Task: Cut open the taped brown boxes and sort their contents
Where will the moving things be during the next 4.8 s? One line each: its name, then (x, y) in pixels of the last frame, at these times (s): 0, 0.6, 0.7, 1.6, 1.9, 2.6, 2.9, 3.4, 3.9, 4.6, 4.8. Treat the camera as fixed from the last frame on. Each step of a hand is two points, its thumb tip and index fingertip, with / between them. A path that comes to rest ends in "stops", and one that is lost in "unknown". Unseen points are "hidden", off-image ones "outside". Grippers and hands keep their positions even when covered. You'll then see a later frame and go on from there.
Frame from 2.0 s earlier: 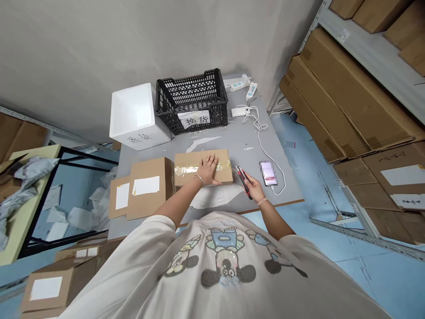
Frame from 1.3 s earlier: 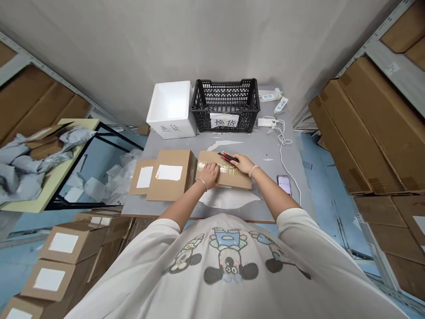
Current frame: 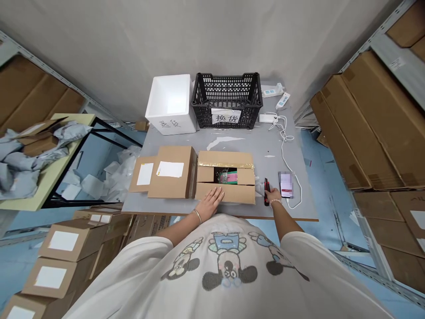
taped brown cardboard box: (226, 177) (226, 169) (226, 169) (226, 170) (225, 169) (226, 165) (225, 169) (228, 173) (225, 172) (226, 170) (227, 170)
green and pink product carton: (230, 177) (230, 177) (230, 177) (230, 177) (230, 177) (230, 177) (230, 177) (227, 180) (217, 174) (225, 167) (227, 166)
left hand: (218, 205)/(224, 194) (208, 167)/(210, 155) (208, 164)/(209, 149) (213, 140)/(207, 139) (220, 168)/(211, 147) (191, 170)/(192, 164) (204, 189)/(200, 172) (207, 196)/(200, 172) (210, 183)/(210, 173) (213, 201)/(216, 187) (213, 191)/(219, 185)
right hand: (264, 191)/(267, 192) (248, 168)/(251, 156) (240, 173)/(238, 161) (230, 198)/(225, 188) (234, 177)/(239, 164) (267, 174)/(272, 169) (247, 170)/(246, 164) (246, 183)/(239, 172) (225, 181)/(227, 163) (233, 168)/(237, 157) (236, 167)/(242, 155)

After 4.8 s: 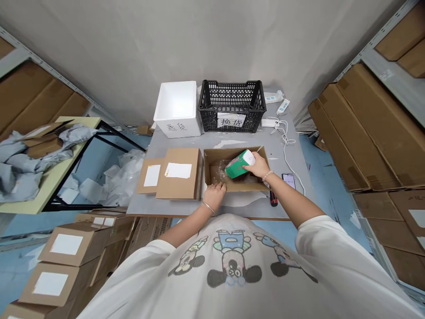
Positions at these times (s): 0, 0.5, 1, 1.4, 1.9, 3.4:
taped brown cardboard box: (234, 170) (230, 150) (232, 140) stops
green and pink product carton: (240, 164) (270, 141) (251, 172) (237, 182) (235, 184) (240, 182)
left hand: (221, 191)/(226, 185) (216, 156)/(221, 152) (216, 158)/(222, 151) (222, 187)/(227, 169) (221, 183)/(222, 189) (228, 194)/(223, 178)
right hand: (243, 167)/(248, 156) (276, 148)/(284, 134) (252, 178)/(254, 162) (236, 190)/(236, 178) (238, 189)/(241, 177) (245, 189)/(248, 175)

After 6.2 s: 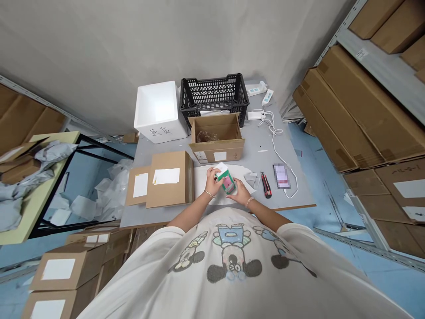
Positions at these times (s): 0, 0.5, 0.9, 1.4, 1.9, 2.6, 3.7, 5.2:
cream bottle with metallic cap: hidden hidden hidden hidden hidden (228, 184) (241, 167) (237, 166)
left hand: (224, 179)/(220, 173) (227, 188)/(223, 173) (231, 190)/(227, 176) (220, 169)/(220, 173) (232, 184)/(214, 167) (225, 189)/(223, 174) (231, 188)/(219, 166) (228, 188)/(220, 176)
right hand: (227, 196)/(232, 179) (226, 191)/(229, 175) (234, 188)/(231, 178) (232, 188)/(234, 185) (238, 180)/(235, 184) (229, 188)/(231, 179) (244, 161)/(247, 157) (240, 161)/(248, 154)

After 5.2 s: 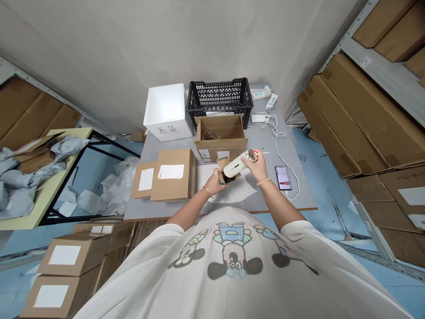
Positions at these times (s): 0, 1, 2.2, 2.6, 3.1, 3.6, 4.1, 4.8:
taped brown cardboard box: (221, 139) (221, 139) (221, 139) (221, 139) (222, 137) (222, 146) (227, 159) (228, 158)
green and pink product carton: (226, 175) (226, 173) (226, 177) (226, 176) (233, 168) (229, 128) (226, 100) (230, 101)
cream bottle with metallic cap: (239, 164) (227, 174) hidden hidden hidden hidden hidden hidden
left hand: (230, 186)/(222, 173) (230, 185)/(223, 172) (229, 184)/(225, 177) (226, 185)/(225, 182) (213, 153)/(212, 142) (211, 157)/(217, 158) (215, 174)/(220, 173) (219, 173)/(220, 169)
right hand: (242, 159)/(250, 153) (228, 180)/(231, 171) (233, 181)/(226, 175) (231, 187)/(225, 178) (237, 170)/(239, 159) unknown

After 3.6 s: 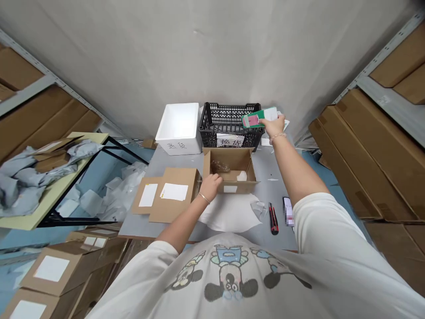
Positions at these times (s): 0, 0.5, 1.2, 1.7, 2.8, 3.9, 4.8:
taped brown cardboard box: (229, 171) (234, 186) (234, 185) (233, 178) (231, 196) (234, 189) (232, 190)
green and pink product carton: (239, 155) (239, 125) (243, 126) stops
left hand: (217, 183)/(223, 184) (219, 203)/(224, 202) (223, 202)/(225, 197) (230, 195)/(232, 196) (227, 201)/(228, 192) (237, 202)/(240, 187) (210, 176)/(212, 181)

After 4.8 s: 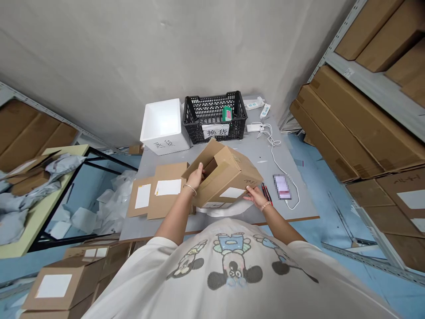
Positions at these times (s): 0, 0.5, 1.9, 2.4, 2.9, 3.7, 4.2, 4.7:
taped brown cardboard box: (224, 175) (228, 176) (226, 183) (225, 185) (230, 175) stops
red and black utility knife: (266, 193) (266, 193) (266, 193) (264, 189) (266, 194) (261, 173) stops
left hand: (200, 164)/(203, 170) (210, 168)/(211, 166) unknown
right hand: (247, 187)/(246, 185) (245, 183)/(243, 182) (234, 193)/(239, 181) (258, 189)/(261, 184) (261, 193)/(263, 195) (256, 176)/(260, 175) (262, 175)/(260, 175) (262, 176)/(260, 175)

